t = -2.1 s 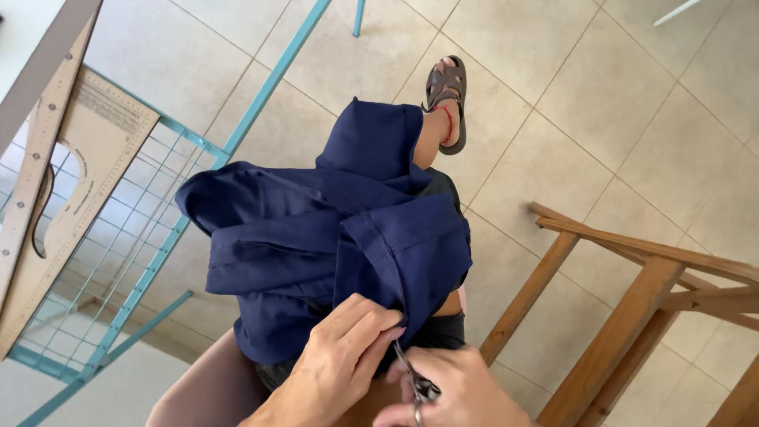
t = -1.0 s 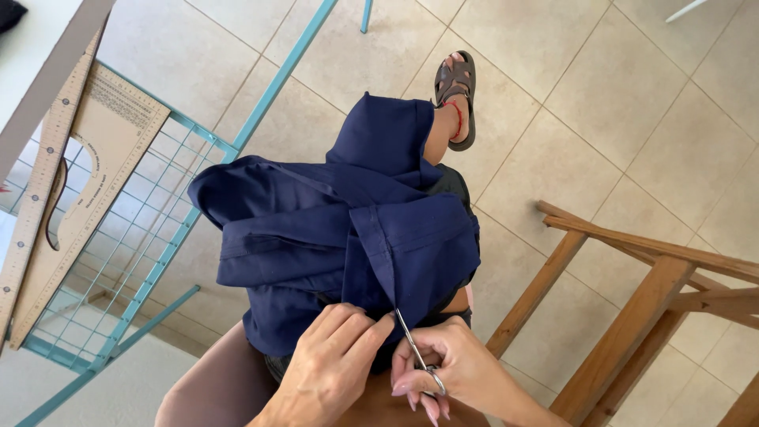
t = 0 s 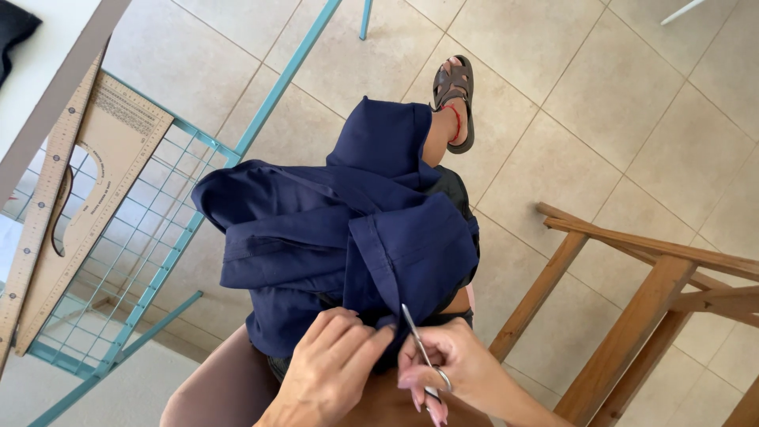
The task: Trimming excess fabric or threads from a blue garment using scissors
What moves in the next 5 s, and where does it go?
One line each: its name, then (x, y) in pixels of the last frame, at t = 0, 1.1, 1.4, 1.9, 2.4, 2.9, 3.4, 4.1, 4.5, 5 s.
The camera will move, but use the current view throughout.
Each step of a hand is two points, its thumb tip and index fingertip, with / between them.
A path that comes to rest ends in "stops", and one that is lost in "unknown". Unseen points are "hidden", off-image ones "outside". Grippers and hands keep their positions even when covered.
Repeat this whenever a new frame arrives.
small metal scissors: (423, 353) (449, 315) (422, 372) (414, 357) (413, 357) (413, 358) (412, 357) (427, 300) (450, 303) (445, 320)
left hand: (379, 340)/(390, 329) (384, 310)/(386, 314) (384, 324)/(388, 325) (386, 333)/(389, 332) (383, 337)/(389, 335) (381, 343)/(388, 343) (380, 344)/(387, 345) (388, 349)/(387, 349) (364, 336)/(368, 336) (388, 308)/(383, 327)
right hand: (391, 381)/(408, 383) (411, 314)/(419, 325) (393, 401)/(402, 402) (383, 383)/(390, 384) (378, 386)/(396, 391) (387, 388)/(396, 395) (385, 384)/(397, 392) (391, 309)/(406, 312) (415, 294)/(429, 313) (410, 311)/(425, 331)

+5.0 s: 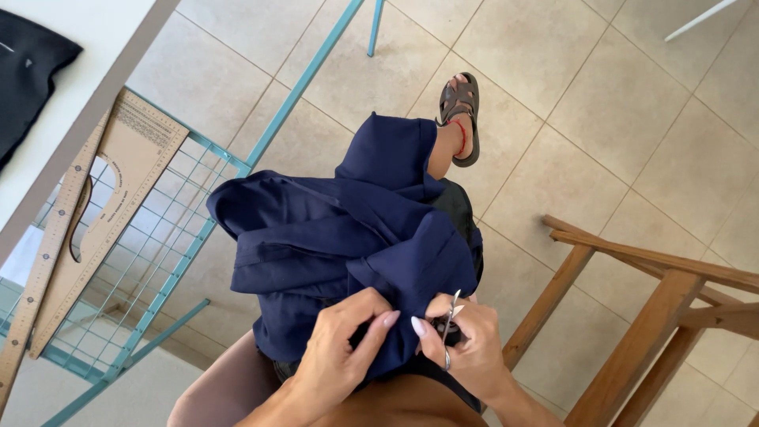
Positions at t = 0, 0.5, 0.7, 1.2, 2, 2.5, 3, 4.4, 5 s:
small metal scissors: (448, 326) (444, 332) (456, 325) (478, 366) (433, 380) (434, 385) (433, 385) (428, 374) (478, 350)
left hand: (393, 313)/(388, 332) (404, 327)/(391, 339) (397, 329)/(393, 338) (397, 342)/(401, 341) (387, 348)/(398, 348) (389, 345)/(395, 345) (392, 347)/(398, 348) (373, 346)/(396, 342) (377, 346)/(388, 343)
right hand: (415, 317)/(429, 336) (411, 325)/(430, 337) (422, 319)/(437, 333) (429, 387)/(448, 382) (396, 412)/(419, 384) (395, 418)/(416, 404) (396, 416)/(414, 402) (394, 404)/(415, 383) (437, 384)/(448, 357)

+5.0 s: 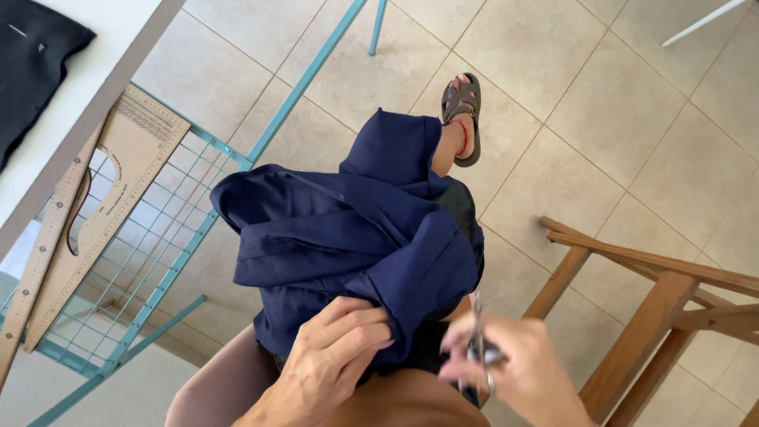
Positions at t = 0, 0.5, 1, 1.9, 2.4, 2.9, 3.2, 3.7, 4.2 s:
small metal scissors: (479, 344) (460, 311) (449, 320) (410, 370) (465, 322) (470, 314) (452, 358) (466, 243) (491, 307)
left hand: (380, 340)/(390, 337) (379, 325)/(381, 326) (392, 326)/(390, 322) (386, 340)/(391, 329) (384, 333)/(385, 324) (381, 319)/(379, 327) (391, 317)/(371, 339) (380, 377)/(357, 369) (379, 303)/(386, 294)
right hand: (438, 378)/(449, 352) (430, 297)/(443, 322) (421, 307)/(432, 327) (369, 392)/(398, 376) (422, 343)/(437, 329) (430, 300)/(445, 327) (419, 342)/(421, 337) (435, 258)/(432, 236) (455, 323)/(440, 308)

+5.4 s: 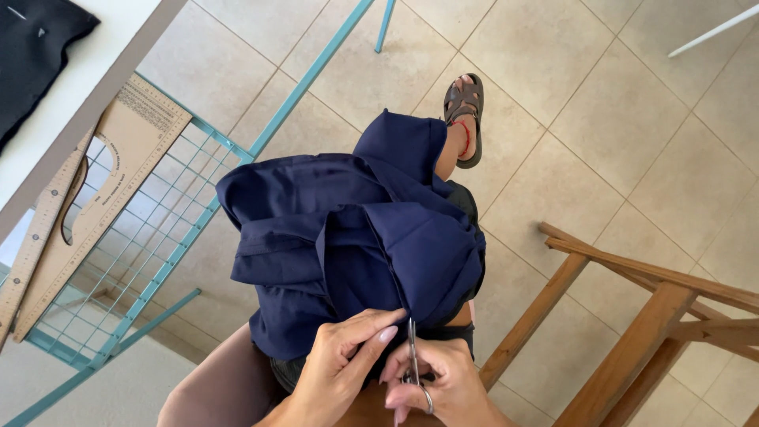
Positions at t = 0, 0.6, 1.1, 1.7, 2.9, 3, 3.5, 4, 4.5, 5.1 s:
small metal scissors: (414, 363) (416, 360) (420, 356) (422, 356) (463, 303) (442, 306) (442, 303) (464, 300) (407, 370) (416, 355)
left hand: (389, 331)/(408, 315) (391, 336)/(410, 316) (386, 338)/(405, 313) (387, 348)/(402, 314) (379, 330)/(392, 319) (385, 330)/(393, 326) (401, 335)/(389, 333) (375, 311)/(373, 325) (383, 327)/(377, 325) (398, 355)/(387, 358)
right hand: (378, 396)/(390, 383) (381, 391)/(395, 383) (382, 389)/(400, 387) (383, 379)/(405, 371) (420, 317)/(439, 288) (404, 318)/(417, 308) (408, 317)/(423, 315) (419, 298)/(437, 317) (370, 404)/(380, 385) (379, 398)/(410, 390)

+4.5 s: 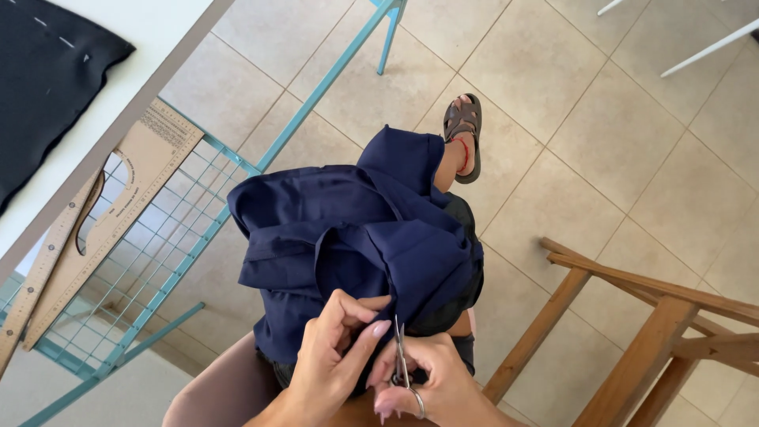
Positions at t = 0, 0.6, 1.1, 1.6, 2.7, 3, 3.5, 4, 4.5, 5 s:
small metal scissors: (403, 366) (413, 354) (442, 305) (448, 307) (415, 369) (418, 364) (417, 362) (415, 358) stops
left hand: (381, 326)/(375, 324) (394, 349)/(384, 352) (390, 354)/(380, 354) (381, 326)/(372, 328) (396, 328)/(401, 324) (397, 332)/(399, 328) (393, 332)/(397, 325) (390, 335)/(396, 317) (389, 343)/(394, 314) (388, 343)/(388, 310)
right hand: (367, 397)/(378, 382) (377, 394)/(406, 388) (411, 321)/(416, 305) (406, 303)/(425, 325) (374, 392)/(408, 367) (378, 385)/(417, 363) (378, 384)/(417, 367) (380, 377)/(405, 360) (378, 370)/(424, 363) (375, 383)/(429, 373)

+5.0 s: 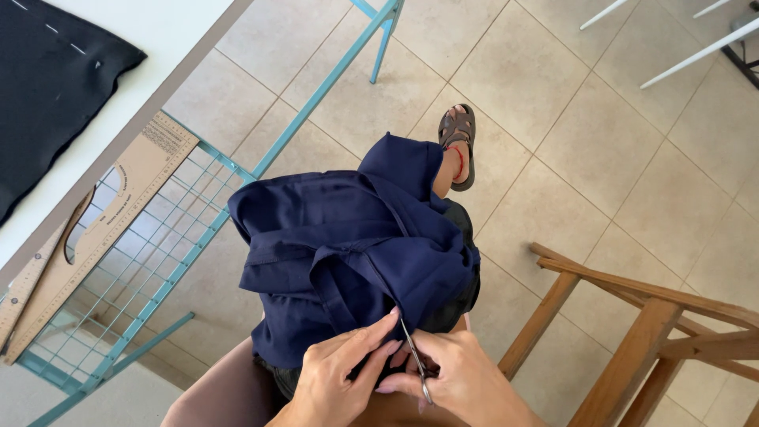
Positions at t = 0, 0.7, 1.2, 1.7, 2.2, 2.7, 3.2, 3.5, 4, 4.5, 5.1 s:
small metal scissors: (416, 358) (421, 365) (422, 365) (421, 357) (428, 351) (430, 353) (485, 301) (456, 285) (547, 268) (425, 352) (429, 357)
left hand: (392, 346)/(392, 313) (391, 349)/(391, 317) (393, 348)/(394, 316) (393, 350)/(392, 321) (387, 345)/(395, 319) (386, 345)/(398, 330) (394, 303)/(399, 308) (385, 290)/(351, 317) (410, 305)/(412, 298) (398, 315)/(409, 312) (399, 318)/(413, 306)
right hand: (378, 387)/(431, 375) (381, 395)/(397, 385) (379, 391)/(402, 386) (381, 370)/(428, 374) (390, 383)/(404, 373) (391, 382)/(408, 379) (453, 290)/(446, 280) (423, 272)/(428, 257) (494, 256)/(521, 226) (385, 394)/(416, 364) (389, 403)/(417, 379)

